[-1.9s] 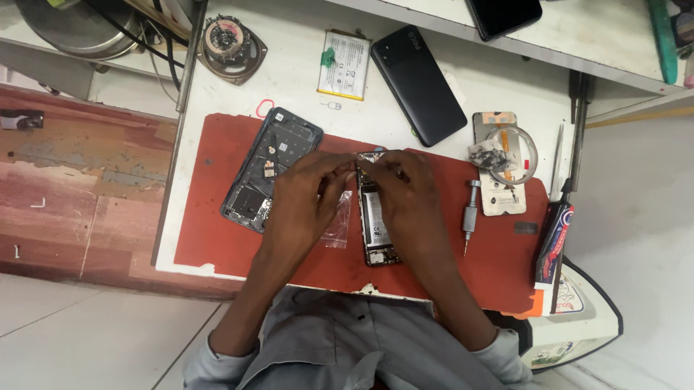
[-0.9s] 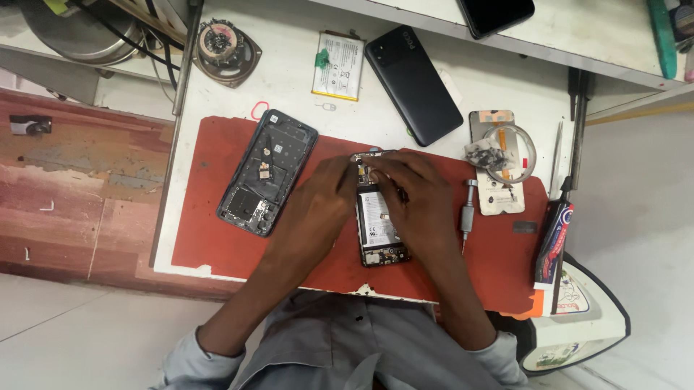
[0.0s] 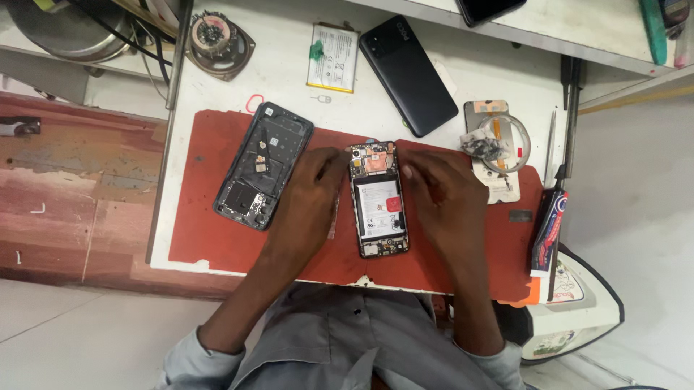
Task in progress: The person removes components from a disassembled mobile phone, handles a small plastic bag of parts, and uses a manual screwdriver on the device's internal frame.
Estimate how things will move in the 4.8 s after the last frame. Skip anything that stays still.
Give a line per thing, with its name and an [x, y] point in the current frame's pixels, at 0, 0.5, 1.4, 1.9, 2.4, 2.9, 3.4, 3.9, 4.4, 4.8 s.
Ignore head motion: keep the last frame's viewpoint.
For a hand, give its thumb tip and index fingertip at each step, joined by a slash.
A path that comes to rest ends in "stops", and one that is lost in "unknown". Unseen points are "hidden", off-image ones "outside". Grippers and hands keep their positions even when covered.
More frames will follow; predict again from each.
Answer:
left hand: [331, 184]/[346, 151] [328, 185]/[346, 150] [335, 177]/[340, 160] [338, 180]/[341, 165] [342, 180]/[346, 162] [346, 183]/[349, 164] [348, 187]/[354, 169] [349, 182]/[348, 163] stops
right hand: [407, 167]/[408, 151] [411, 227]/[401, 212] [365, 163]/[373, 153] [376, 160]/[375, 147] [370, 163]/[372, 148] [369, 166]/[372, 148] [375, 159]/[386, 144] [366, 160]/[382, 144] stops

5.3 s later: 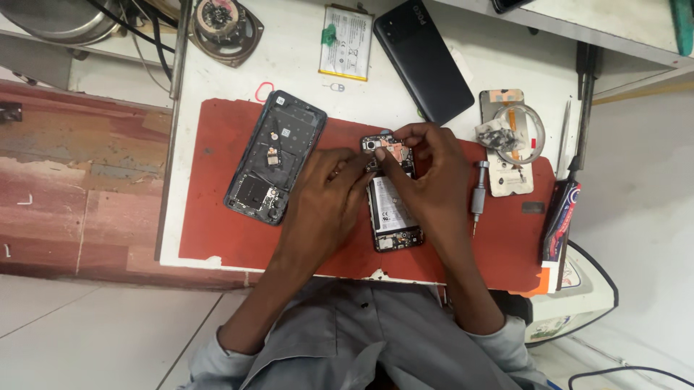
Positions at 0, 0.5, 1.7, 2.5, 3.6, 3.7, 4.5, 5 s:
tiny camera module: [397, 199] [398, 199] [375, 165] [396, 153] [380, 154] [380, 154] [379, 158] [370, 159]
left hand: [367, 178]/[369, 156] [364, 176]/[366, 158] [359, 177]/[364, 157] [358, 177]/[373, 155] [363, 176]/[374, 155] [365, 174]/[372, 156] [360, 174]/[372, 157] [355, 173]/[353, 155]
right hand: [378, 153]/[398, 137] [415, 209]/[413, 189] [381, 172]/[378, 166] [405, 158]/[403, 144] [383, 160]/[392, 143] [383, 160]/[392, 144] [384, 157]/[395, 147] [378, 162]/[395, 151]

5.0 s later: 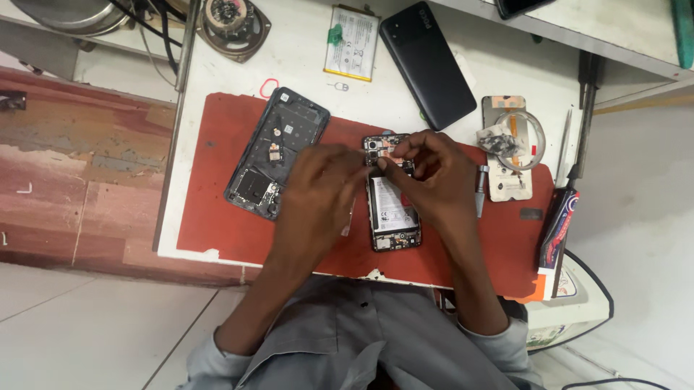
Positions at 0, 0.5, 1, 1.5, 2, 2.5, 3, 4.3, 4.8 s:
small black speaker module: [275, 148] [275, 148] [274, 143] [277, 144] [331, 183] [315, 181] [181, 179] [410, 241] [412, 249]
left hand: [359, 173]/[358, 155] [300, 200]/[257, 147] [277, 160]/[260, 139] [270, 152]/[258, 151] [324, 197]/[318, 192] [318, 195]/[296, 149] [156, 187]/[158, 188] [391, 250]/[388, 240] [401, 261]/[400, 256]
right hand: [382, 163]/[399, 154] [381, 161]/[394, 154] [383, 161]/[394, 152] [389, 168]/[392, 150] [358, 190]/[346, 173] [339, 179]/[333, 167] [285, 167]/[277, 145] [427, 243]/[433, 227] [438, 241]/[432, 231]

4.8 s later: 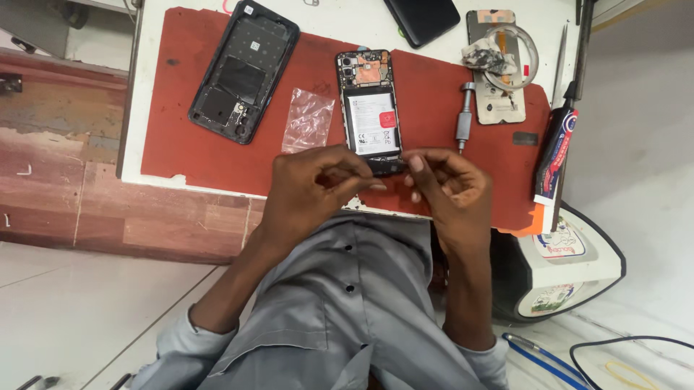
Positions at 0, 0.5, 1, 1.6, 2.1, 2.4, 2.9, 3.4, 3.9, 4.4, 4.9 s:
opened phone body with exposed battery: [370, 113] [370, 113] [370, 113] [370, 113] [370, 113] [370, 113] [370, 113] [370, 113] [369, 113] [383, 129] [386, 127]
gray phone back cover: [244, 71] [244, 71] [244, 71] [244, 71] [244, 71] [244, 71] [244, 71] [244, 71] [244, 71] [266, 90] [270, 97]
black phone inner frame: [241, 78] [241, 78] [241, 78] [241, 78] [241, 78] [241, 78] [241, 78] [241, 78] [241, 78] [262, 94] [266, 102]
small black speaker module: [384, 165] [377, 164] [377, 164] [379, 165] [382, 165] [382, 166] [380, 165] [383, 163] [372, 164] [391, 178] [400, 177]
left hand: [371, 177]/[370, 171] [349, 182]/[343, 143] [351, 180]/[348, 150] [360, 177]/[360, 166] [374, 170]/[351, 134] [370, 172]/[356, 135] [371, 166]/[356, 135] [353, 169]/[372, 139] [277, 117]/[243, 74] [262, 136]/[231, 65] [271, 149]/[240, 81]
right hand: [414, 160]/[409, 153] [407, 151]/[409, 136] [403, 150]/[405, 135] [402, 152]/[416, 141] [412, 151]/[414, 139] [408, 154]/[414, 141] [411, 153]/[411, 141] [406, 154]/[410, 142] [343, 164]/[396, 102] [366, 176]/[421, 118] [294, 156]/[298, 130]

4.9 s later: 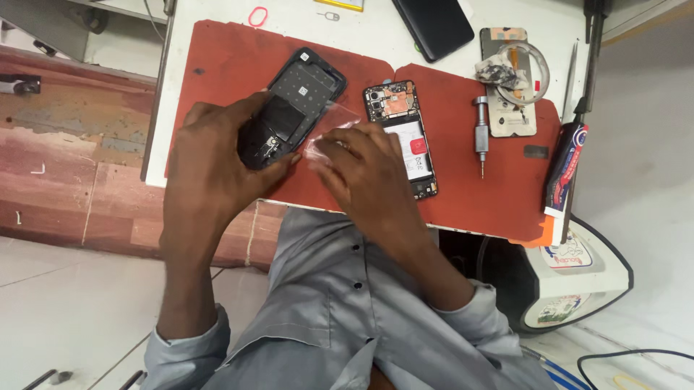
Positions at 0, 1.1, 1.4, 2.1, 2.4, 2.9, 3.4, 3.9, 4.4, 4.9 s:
gray phone back cover: [290, 109] [289, 109] [286, 107] [292, 114] [292, 114] [299, 115] [303, 150] [298, 145] [298, 148] [313, 140]
black phone inner frame: [285, 114] [295, 107] [293, 109] [324, 86] [399, 74] [467, 88] [449, 72] [368, 50] [335, 51] [335, 51]
small clear plastic bag: [329, 132] [462, 45] stops
left hand: [292, 162]/[264, 96] [289, 148]/[267, 98] [290, 155]/[267, 70] [294, 131]/[273, 66] [280, 140]/[236, 80] [295, 165]/[271, 99] [251, 157]/[306, 112] [245, 143]/[255, 78] [339, 180]/[262, 88] [333, 199]/[301, 81]
right hand: [313, 168]/[319, 144] [345, 105]/[332, 71] [336, 124]/[321, 98] [368, 113]/[360, 102] [441, 109]/[421, 96] [495, 118]/[476, 102] [469, 110]/[456, 96] [394, 100]/[393, 74] [348, 98]/[369, 69] [475, 147]/[494, 131]

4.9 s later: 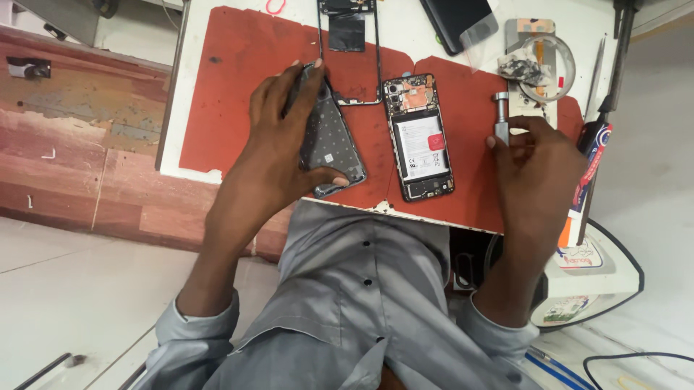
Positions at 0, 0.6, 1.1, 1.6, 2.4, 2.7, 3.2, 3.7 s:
gray phone back cover: [324, 130] [315, 135] stops
silver precision screwdriver: [501, 129] [403, 129] [383, 127] [353, 90] [386, 89] [386, 91] [388, 94] [458, 100]
left hand: [343, 190]/[315, 69] [322, 185]/[297, 78] [284, 107]/[281, 64] [285, 108]/[283, 71] [352, 136]/[341, 108] [345, 127]/[339, 116] [343, 126]/[334, 123] [320, 124]/[317, 120]
right hand: [489, 141]/[510, 125] [392, 143]/[436, 80] [373, 141]/[415, 84] [343, 103]/[397, 41] [375, 102]/[430, 46] [375, 104]/[430, 49] [377, 104]/[432, 51] [449, 116]/[510, 67]

